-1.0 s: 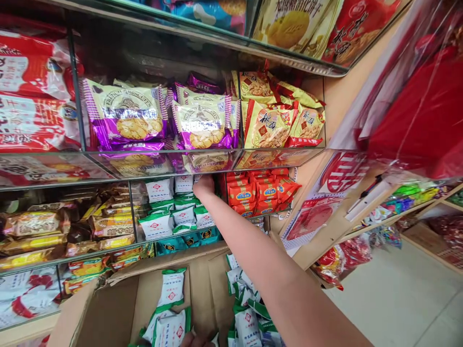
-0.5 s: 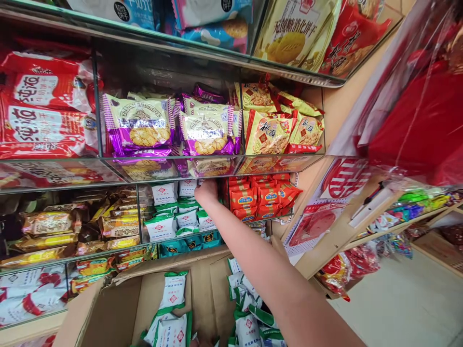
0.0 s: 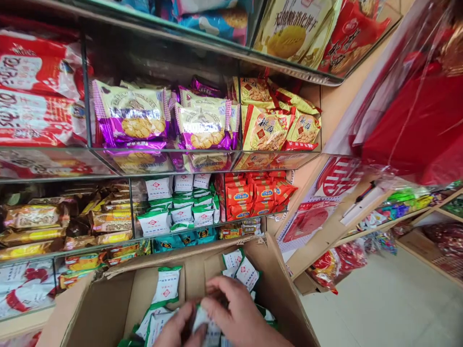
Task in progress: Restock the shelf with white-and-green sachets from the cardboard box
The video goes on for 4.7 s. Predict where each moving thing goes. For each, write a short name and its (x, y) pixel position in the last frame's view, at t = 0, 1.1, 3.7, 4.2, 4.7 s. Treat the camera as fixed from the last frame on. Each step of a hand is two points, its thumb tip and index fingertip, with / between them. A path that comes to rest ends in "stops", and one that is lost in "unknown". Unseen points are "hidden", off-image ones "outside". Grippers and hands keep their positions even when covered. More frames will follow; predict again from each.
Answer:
white-and-green sachet: (206, 324) (210, 283) hidden hidden hidden
white-and-green sachet: (247, 274) (247, 274) (247, 274) (246, 268) (233, 282)
right hand: (204, 305)/(200, 296) (215, 283)/(222, 259) (193, 286)/(182, 273) (254, 280)/(245, 261) (234, 306)/(230, 261)

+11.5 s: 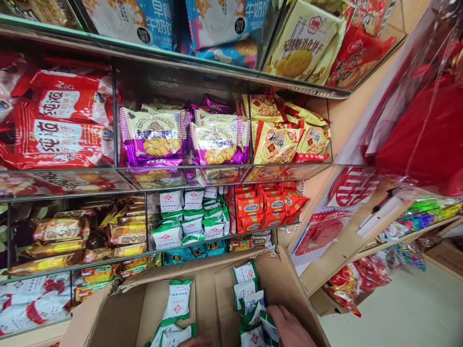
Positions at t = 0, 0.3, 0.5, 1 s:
white-and-green sachet: hidden (255, 312) (234, 303) (214, 319)

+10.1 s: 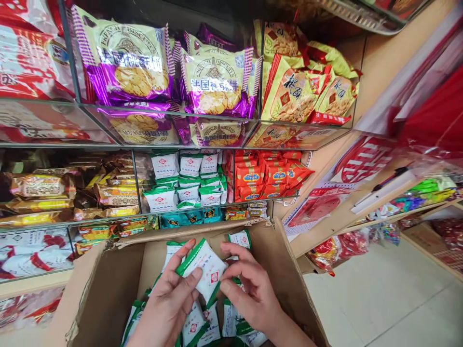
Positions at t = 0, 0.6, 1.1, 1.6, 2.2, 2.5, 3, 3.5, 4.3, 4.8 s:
white-and-green sachet: (203, 271) (231, 227) (238, 239) (232, 258) hidden hidden hidden hidden hidden hidden
white-and-green sachet: hidden (236, 263) (236, 263) (236, 263) (236, 263) (236, 263) (236, 263) (234, 265) (214, 282) (230, 203)
left hand: (200, 263)/(190, 239) (170, 210)/(175, 205) (181, 203)/(175, 202) (181, 188)/(180, 190) (174, 182)/(181, 185) (181, 185)/(181, 179) (182, 194)/(186, 182) (181, 203)/(192, 188) (220, 288)/(216, 274) (201, 195)/(200, 190)
right hand: (224, 280)/(222, 274) (235, 237)/(239, 224) (244, 245)/(243, 234) (241, 261)/(238, 250) (188, 194)/(191, 185) (181, 192)/(187, 194) (221, 212)/(218, 216) (249, 275)/(240, 274) (229, 254)/(231, 261) (237, 196)/(233, 197)

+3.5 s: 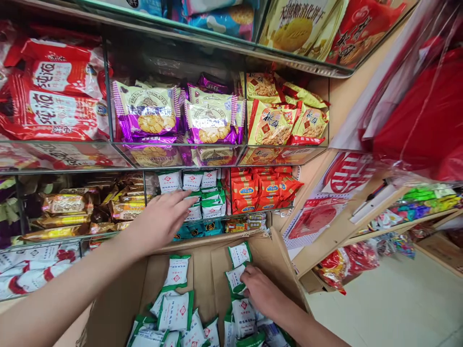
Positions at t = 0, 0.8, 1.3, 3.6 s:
white-and-green sachet: (237, 280) (215, 292) (228, 216) hidden
white-and-green sachet: (244, 317) (244, 317) (244, 317) (234, 307)
left hand: (186, 217)/(196, 203) (221, 296)/(217, 286) (203, 209)/(202, 205) (213, 321)/(216, 286)
right hand: (251, 290)/(242, 289) (228, 264)/(231, 271) (233, 210)/(231, 211) (233, 293)/(234, 305)

